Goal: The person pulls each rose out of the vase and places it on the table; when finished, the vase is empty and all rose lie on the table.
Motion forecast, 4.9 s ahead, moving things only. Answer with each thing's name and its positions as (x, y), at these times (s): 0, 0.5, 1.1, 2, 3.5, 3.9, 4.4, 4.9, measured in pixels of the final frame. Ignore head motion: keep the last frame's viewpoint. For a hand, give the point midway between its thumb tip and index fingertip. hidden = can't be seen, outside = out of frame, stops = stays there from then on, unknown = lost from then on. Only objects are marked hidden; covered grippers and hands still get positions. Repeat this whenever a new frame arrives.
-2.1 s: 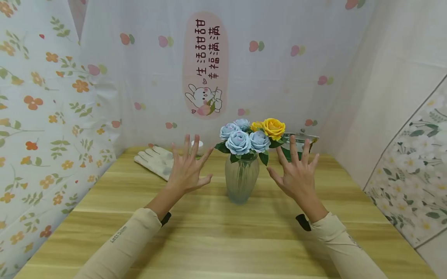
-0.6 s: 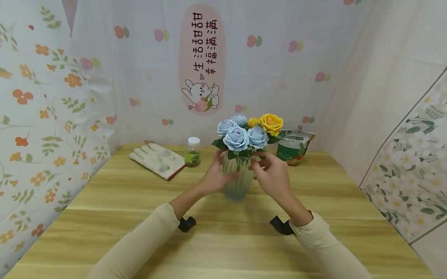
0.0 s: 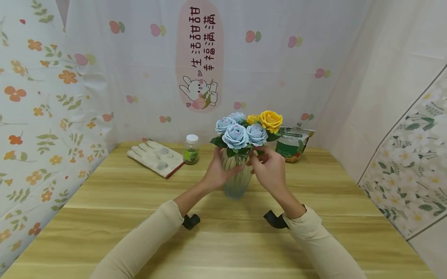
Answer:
light blue rose: (256, 136) (255, 138) (259, 134) (267, 131) (275, 132) (284, 133) (298, 129) (321, 134)
right hand: (253, 152) (251, 152) (254, 147) (261, 138) (260, 146) (268, 144) (276, 141) (292, 141)

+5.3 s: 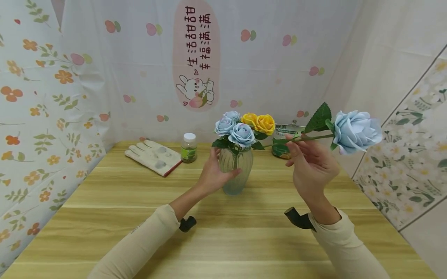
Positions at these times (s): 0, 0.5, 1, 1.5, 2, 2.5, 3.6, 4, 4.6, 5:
light blue rose: (333, 135) (339, 137) (329, 134) (315, 141) (307, 146) (299, 152) (289, 165) (283, 169) (279, 174) (274, 176)
right hand: (297, 139) (310, 145) (314, 150) (311, 151) (305, 156) (299, 162) (292, 169) (287, 173) (284, 177) (280, 180)

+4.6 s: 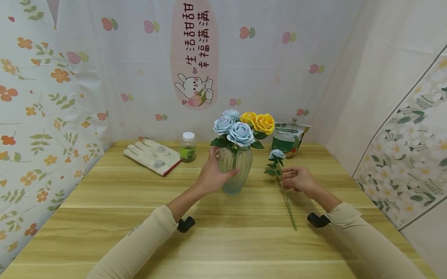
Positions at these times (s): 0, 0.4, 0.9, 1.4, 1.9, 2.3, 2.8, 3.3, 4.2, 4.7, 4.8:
light blue rose: (279, 174) (274, 175) (270, 177) (267, 178) stops
right hand: (284, 177) (279, 179) (273, 181) (270, 183) (269, 182) (269, 183) (272, 176) (267, 170) (255, 148) (253, 145) (253, 144)

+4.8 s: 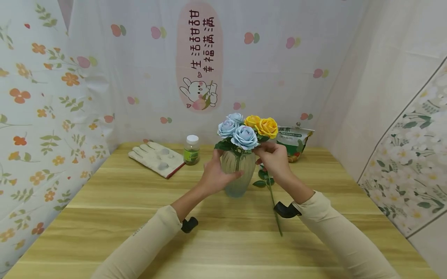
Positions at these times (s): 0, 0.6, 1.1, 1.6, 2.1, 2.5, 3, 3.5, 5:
yellow rose: (267, 129) (270, 129) (275, 127) (275, 127) (273, 128) (283, 123) (284, 125) (287, 125) (294, 124)
right hand: (256, 146) (258, 145) (261, 142) (262, 143) (261, 144) (265, 136) (266, 138) (265, 140) (272, 135)

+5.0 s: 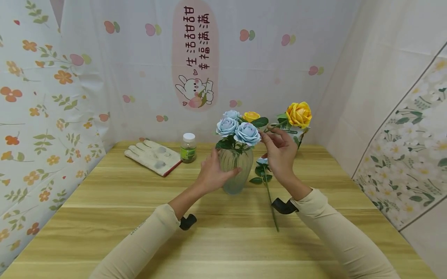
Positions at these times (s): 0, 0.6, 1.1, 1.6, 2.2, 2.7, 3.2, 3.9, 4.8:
yellow rose: (289, 121) (301, 119) (323, 117) (349, 122) (345, 130) (331, 137) (313, 146) (301, 152) (292, 164)
right hand: (267, 132) (276, 127) (295, 124) (318, 127) (322, 136) (319, 143) (308, 157) (301, 164) (296, 175)

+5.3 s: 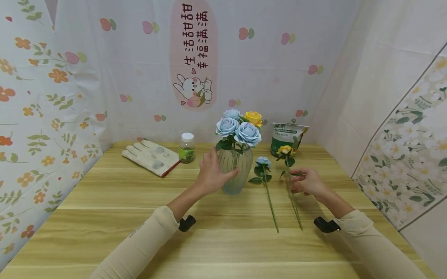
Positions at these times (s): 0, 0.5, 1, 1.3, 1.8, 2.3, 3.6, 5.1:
yellow rose: (288, 169) (285, 172) (284, 174) (285, 175) (286, 178) (285, 178) (286, 173) (286, 173)
right hand: (293, 181) (291, 184) (291, 186) (290, 187) (292, 187) (291, 184) (274, 171) (246, 154)

